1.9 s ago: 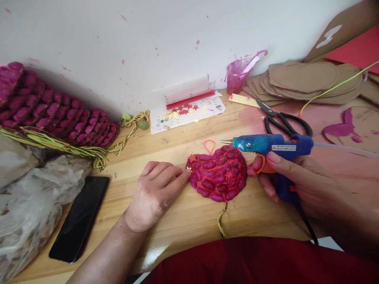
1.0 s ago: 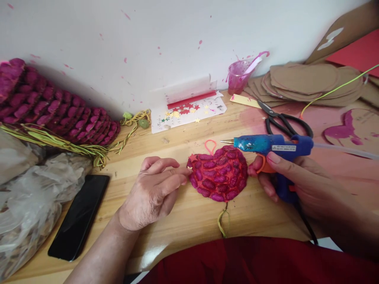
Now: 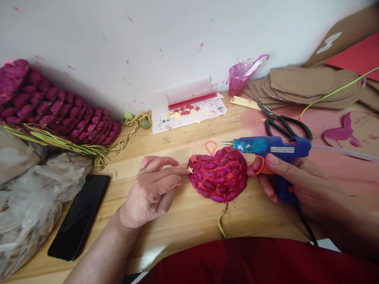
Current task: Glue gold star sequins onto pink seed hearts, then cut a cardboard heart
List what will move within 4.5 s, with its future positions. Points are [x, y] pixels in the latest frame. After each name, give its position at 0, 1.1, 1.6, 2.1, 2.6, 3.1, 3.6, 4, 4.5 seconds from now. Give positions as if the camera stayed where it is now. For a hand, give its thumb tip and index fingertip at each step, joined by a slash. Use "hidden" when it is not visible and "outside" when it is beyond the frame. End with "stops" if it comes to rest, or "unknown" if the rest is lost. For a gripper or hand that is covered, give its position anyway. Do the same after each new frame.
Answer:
blue hot glue gun: [277, 153] [283, 149] [287, 143] [286, 148] [278, 149] [269, 163] [259, 170] [252, 169] [249, 169]
left hand: [176, 182]/[184, 186] [164, 168]/[175, 171] [192, 130]/[194, 131] [195, 124]/[195, 126] [191, 120]/[193, 122] [181, 164]/[183, 161] [187, 176]/[192, 174] stops
right hand: [264, 156]/[254, 171] [276, 152]/[262, 172] [284, 147]/[269, 165] [282, 149]/[268, 174] [273, 150]/[261, 174] [259, 167]/[276, 199] [247, 183]/[242, 186] [242, 185]/[244, 189] [238, 185]/[247, 191]

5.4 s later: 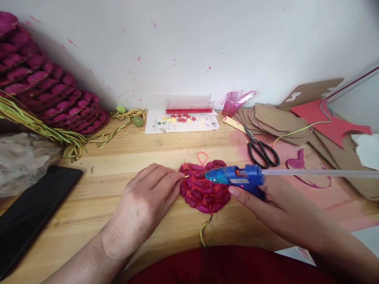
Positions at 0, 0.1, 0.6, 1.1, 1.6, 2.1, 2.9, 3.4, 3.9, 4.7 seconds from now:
blue hot glue gun: [237, 178] [242, 178] [269, 174] [269, 178] [268, 179] [267, 178] [267, 178] [267, 178] [266, 178] [264, 178]
gold star sequin: [187, 176] [187, 177] [197, 176] [199, 175] stops
left hand: [178, 183]/[184, 179] [178, 183]/[185, 178] [192, 189]/[195, 180] [195, 187]/[198, 178] [199, 186]/[199, 177] [186, 186]/[199, 177] [189, 189]/[201, 179] [190, 192]/[202, 193] [193, 193]/[202, 191] [190, 186]/[204, 181]
right hand: [231, 194]/[233, 198] [237, 191]/[240, 199] [259, 175]/[250, 188] [262, 182]/[249, 192] [258, 181]/[245, 191] [259, 183]/[247, 193] [256, 182]/[245, 192] [258, 182]/[244, 192] [257, 183]/[247, 194] [255, 181]/[246, 195]

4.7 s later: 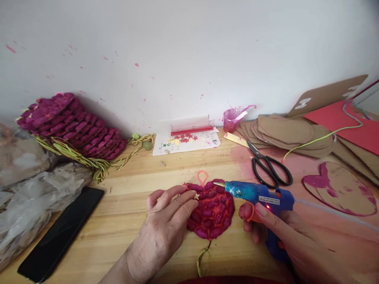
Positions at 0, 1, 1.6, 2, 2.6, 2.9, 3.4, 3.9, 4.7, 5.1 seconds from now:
blue hot glue gun: [264, 201] [268, 200] [266, 199] [266, 199] [266, 200] [266, 199] [266, 199] [266, 200] [246, 225] [219, 236]
left hand: [186, 207]/[199, 203] [190, 157]/[194, 157] [196, 147]/[200, 144] [197, 146]/[200, 142] [199, 146]/[199, 146] [199, 147]/[199, 149] [199, 147]/[198, 149] [196, 147]/[198, 148] [179, 279]/[195, 256] [176, 278]/[192, 254]
right hand: [252, 205]/[247, 220] [256, 201]/[249, 218] [254, 201]/[246, 216] [255, 200]/[247, 216] [255, 200]/[247, 216] [255, 201]/[247, 216] [255, 199]/[246, 214] [255, 200]/[249, 218] [233, 235]/[243, 258] [208, 252]/[197, 232]

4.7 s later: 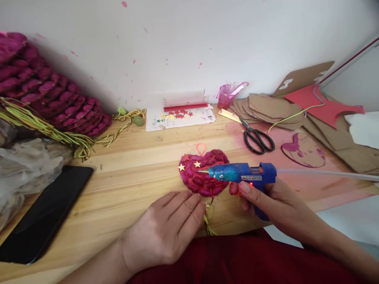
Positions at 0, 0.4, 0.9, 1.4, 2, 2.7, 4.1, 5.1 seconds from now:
blue hot glue gun: [248, 177] [225, 188] [225, 189] [225, 188] [226, 188] [222, 188] [261, 170] [258, 170]
gold star sequin: [207, 205] [203, 208] hidden hidden hidden hidden [187, 181] [187, 180]
left hand: [194, 224]/[204, 208] [192, 224]/[202, 206] [192, 220]/[200, 203] [192, 218]/[200, 203] [192, 218]/[199, 203] [192, 217]/[199, 203] [177, 189]/[187, 182] [176, 190]/[190, 183]
right hand: [238, 185]/[244, 202] [218, 201]/[204, 190] [216, 202]/[216, 205] [216, 202]/[218, 206] [216, 203]/[216, 206] [213, 202]/[211, 203] [250, 172]/[244, 186] [249, 172]/[242, 186]

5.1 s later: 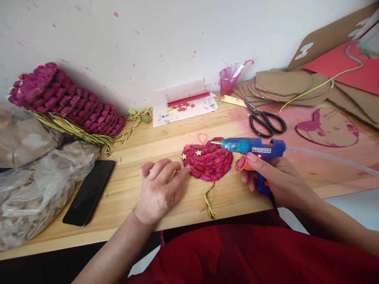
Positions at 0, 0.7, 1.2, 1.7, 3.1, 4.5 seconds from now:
blue hot glue gun: [257, 151] [257, 151] [257, 151] [257, 151] [256, 151] [264, 144]
left hand: [179, 176]/[191, 169] [178, 175]/[190, 170] [177, 174]/[189, 171] [178, 175]/[188, 173] [177, 174]/[188, 170] [187, 109]/[196, 109]
right hand: [246, 154]/[241, 169] [245, 154]/[240, 169] [246, 155]/[241, 170] [245, 154]/[240, 169] [244, 152]/[239, 167] [255, 144]/[246, 161]

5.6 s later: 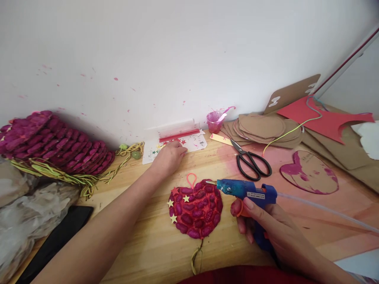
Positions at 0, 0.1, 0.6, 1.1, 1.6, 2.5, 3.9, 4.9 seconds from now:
blue hot glue gun: [251, 196] [251, 197] [251, 197] [251, 197] [250, 197] [231, 221] [230, 222] [225, 225]
gold star sequin: hidden hidden hidden hidden [179, 170] [194, 256] [194, 253] [195, 251]
left hand: [184, 152]/[186, 155] [185, 152]/[186, 153] [185, 154]/[184, 156] [186, 152]/[186, 155] [179, 171]/[178, 172] [179, 277]/[195, 255] [178, 274]/[194, 253] [180, 271]/[194, 251]
right hand: [242, 199]/[235, 214] [241, 198]/[234, 213] [242, 199]/[235, 213] [242, 198]/[236, 214] [240, 199]/[235, 214] [222, 234]/[235, 251] [219, 238]/[227, 244] [216, 242]/[231, 255]

